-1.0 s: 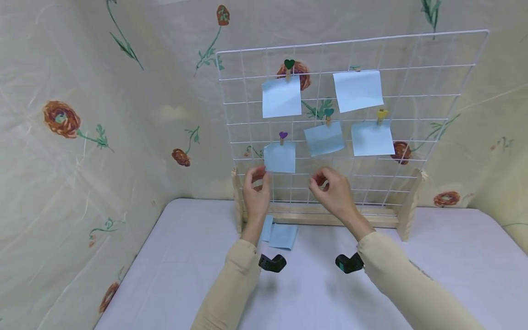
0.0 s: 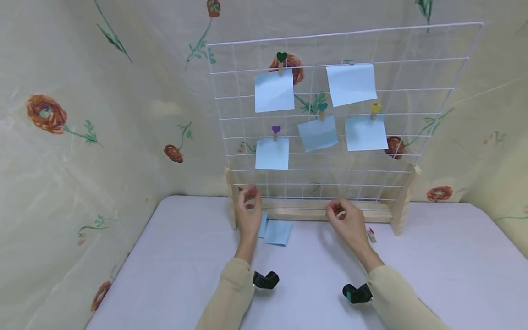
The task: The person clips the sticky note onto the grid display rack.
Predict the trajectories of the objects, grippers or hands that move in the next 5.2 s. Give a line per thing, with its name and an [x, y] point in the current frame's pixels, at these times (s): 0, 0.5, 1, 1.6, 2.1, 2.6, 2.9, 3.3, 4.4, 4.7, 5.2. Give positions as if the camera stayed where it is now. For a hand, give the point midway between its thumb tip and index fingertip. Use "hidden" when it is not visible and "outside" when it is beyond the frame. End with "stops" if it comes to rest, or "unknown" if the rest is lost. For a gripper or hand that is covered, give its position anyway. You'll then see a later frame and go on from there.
left hand: [268, 189] [267, 195] [262, 204] [255, 211] [256, 214] [259, 215] [259, 216] [260, 216] [265, 214] stops
right hand: [334, 205] [341, 212] [354, 218] [377, 228] [383, 232] [383, 232] [380, 233] stops

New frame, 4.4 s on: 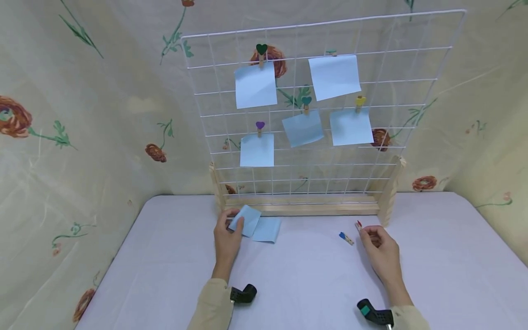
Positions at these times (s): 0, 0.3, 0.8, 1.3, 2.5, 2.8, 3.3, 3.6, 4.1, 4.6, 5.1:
light blue sticky note: [246, 221] [246, 223] [248, 224] [251, 223] [257, 228] [258, 227] [259, 226] [259, 226] [259, 227] [258, 224] [258, 220]
right hand: [366, 225] [365, 226] [364, 225] [355, 226] [346, 233] [346, 234] [346, 233] [346, 235] [346, 237] [347, 231] [348, 230]

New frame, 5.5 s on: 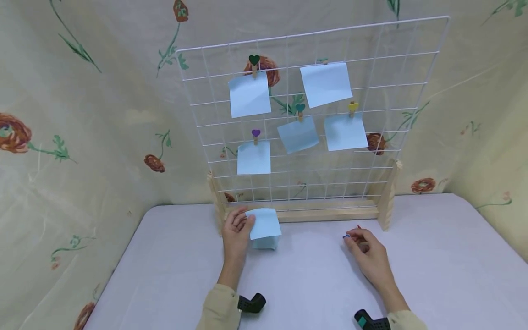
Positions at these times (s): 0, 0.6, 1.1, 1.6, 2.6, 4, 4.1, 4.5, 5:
light blue sticky note: [264, 223] [270, 218] [277, 214] [280, 208] [280, 198] [280, 188] stops
wooden clip with blue heart: [347, 237] [347, 238] [346, 239] [347, 238] [345, 239] [344, 233] [341, 231] [327, 226] [318, 214]
left hand: [262, 209] [269, 203] [276, 200] [278, 195] [278, 187] [279, 178] stops
right hand: [351, 231] [349, 232] [349, 232] [350, 232] [348, 233] [349, 227] [348, 225] [336, 220] [325, 210]

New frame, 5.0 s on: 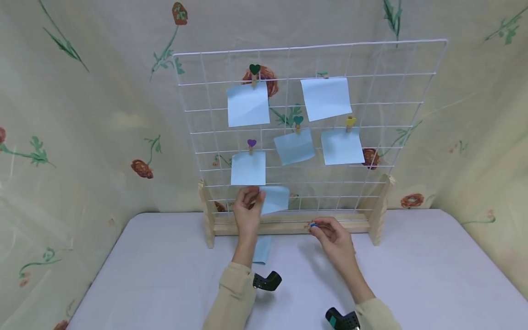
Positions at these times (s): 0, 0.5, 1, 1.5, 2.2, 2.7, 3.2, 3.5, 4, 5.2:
wooden clip with blue heart: [311, 225] [305, 214] [297, 202] [290, 192] [282, 184] [278, 183] stops
right hand: [319, 221] [314, 211] [307, 199] [299, 189] [292, 182] [290, 180] [289, 179] [288, 179] [288, 179] [294, 188]

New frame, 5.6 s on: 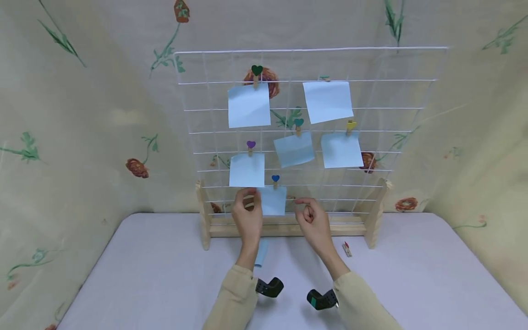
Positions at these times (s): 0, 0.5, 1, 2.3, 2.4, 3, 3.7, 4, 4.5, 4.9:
left hand: [268, 189] [267, 190] [269, 191] [269, 199] [269, 200] [270, 212] [271, 228] [275, 232] [275, 233] [272, 235]
right hand: [303, 204] [317, 217] [326, 223] [349, 239] [349, 240] [350, 251] stops

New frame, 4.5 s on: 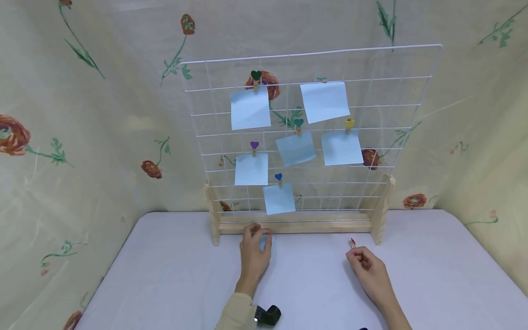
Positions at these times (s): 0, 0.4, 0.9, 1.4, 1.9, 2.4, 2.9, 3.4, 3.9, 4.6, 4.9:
light blue sticky note: [264, 244] [266, 244] [269, 245] [269, 243] [271, 243] [273, 241] [275, 241] [279, 242] [285, 243] [294, 243] [300, 246]
left hand: [281, 230] [278, 232] [282, 233] [282, 232] [280, 230] [282, 229] [283, 229] [286, 233] [290, 232] [297, 234] [304, 235]
right hand: [352, 248] [351, 248] [351, 248] [351, 248] [351, 248] [351, 248] [358, 244] [362, 241] [359, 241] [353, 242] [354, 243]

